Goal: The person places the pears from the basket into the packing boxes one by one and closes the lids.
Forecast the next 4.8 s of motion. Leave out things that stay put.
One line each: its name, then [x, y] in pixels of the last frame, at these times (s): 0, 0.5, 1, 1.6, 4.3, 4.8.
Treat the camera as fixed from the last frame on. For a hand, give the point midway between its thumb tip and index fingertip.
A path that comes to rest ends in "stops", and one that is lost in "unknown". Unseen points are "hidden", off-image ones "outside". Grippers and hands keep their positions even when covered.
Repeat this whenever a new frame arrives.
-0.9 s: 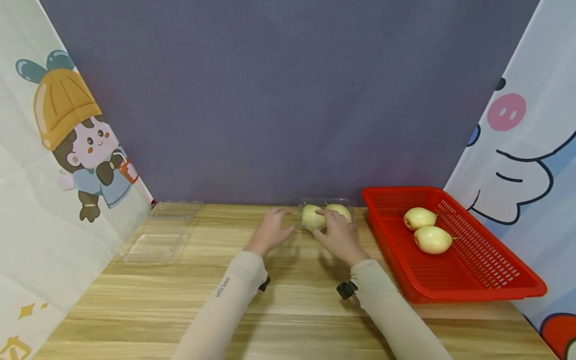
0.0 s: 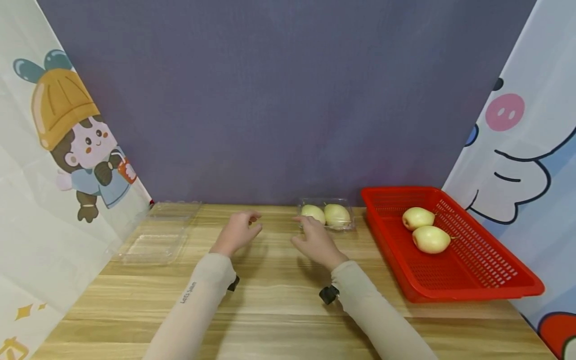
left hand: [263, 222] [234, 218] [200, 214] [173, 217] unknown
right hand: [294, 228] [284, 233] [276, 237] [262, 242] [228, 246] [225, 250]

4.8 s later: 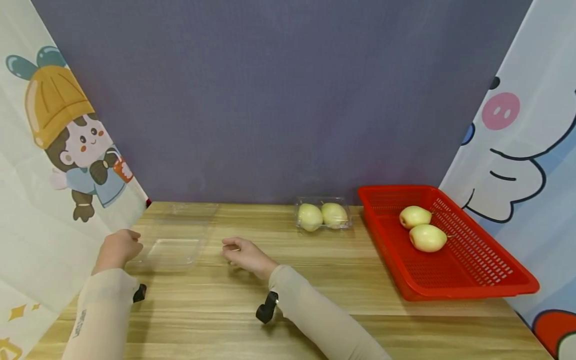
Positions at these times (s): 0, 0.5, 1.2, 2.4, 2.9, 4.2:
clear plastic clamshell box: hidden [187, 240] [199, 242] [209, 242] [218, 241] [245, 241]
right hand: [222, 249] [222, 249] [221, 251] [232, 251] [241, 252] [271, 252]

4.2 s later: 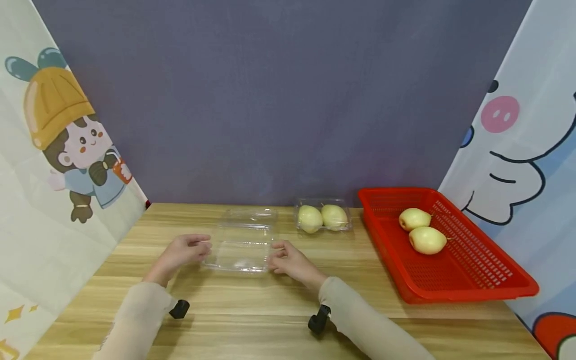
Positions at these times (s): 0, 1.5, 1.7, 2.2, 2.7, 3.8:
clear plastic clamshell box: [245, 243] [260, 243] stops
left hand: [210, 244] [227, 247] stops
right hand: [271, 255] [289, 256] [289, 256] [293, 254] [296, 253] [324, 230]

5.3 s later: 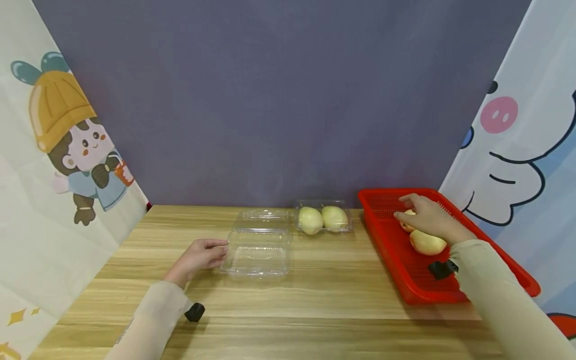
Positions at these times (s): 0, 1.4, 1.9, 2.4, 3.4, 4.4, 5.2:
yellow pear: [428, 241] [428, 241] [428, 243] [428, 245] [430, 240] [421, 225] [402, 214]
right hand: [401, 208] [425, 234] [425, 234] [423, 236] [423, 235] [419, 220] [396, 211]

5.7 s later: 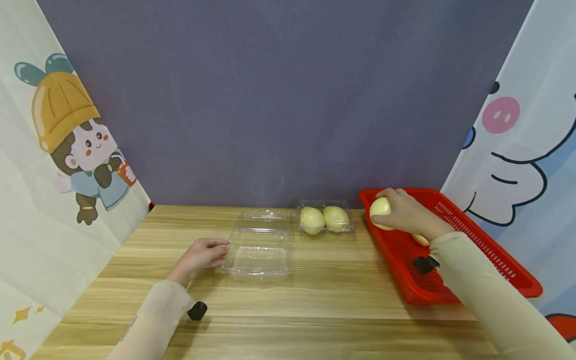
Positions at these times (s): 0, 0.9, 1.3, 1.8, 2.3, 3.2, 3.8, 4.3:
yellow pear: [385, 213] [345, 218] [331, 223] [311, 231] [288, 240] [262, 251] [252, 252] [246, 254]
right hand: [379, 210] [338, 216] [324, 220] [305, 229] [281, 240] [256, 250] [245, 251] [239, 252]

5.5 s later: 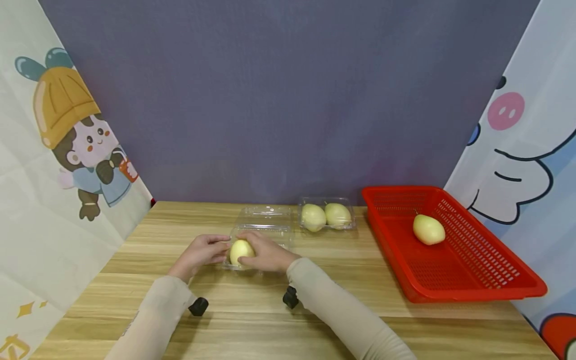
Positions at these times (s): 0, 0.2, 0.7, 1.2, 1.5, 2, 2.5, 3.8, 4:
right hand: [237, 249] [238, 249] [242, 246] [251, 244] [257, 242] [274, 234] [297, 220] [370, 200] [383, 200]

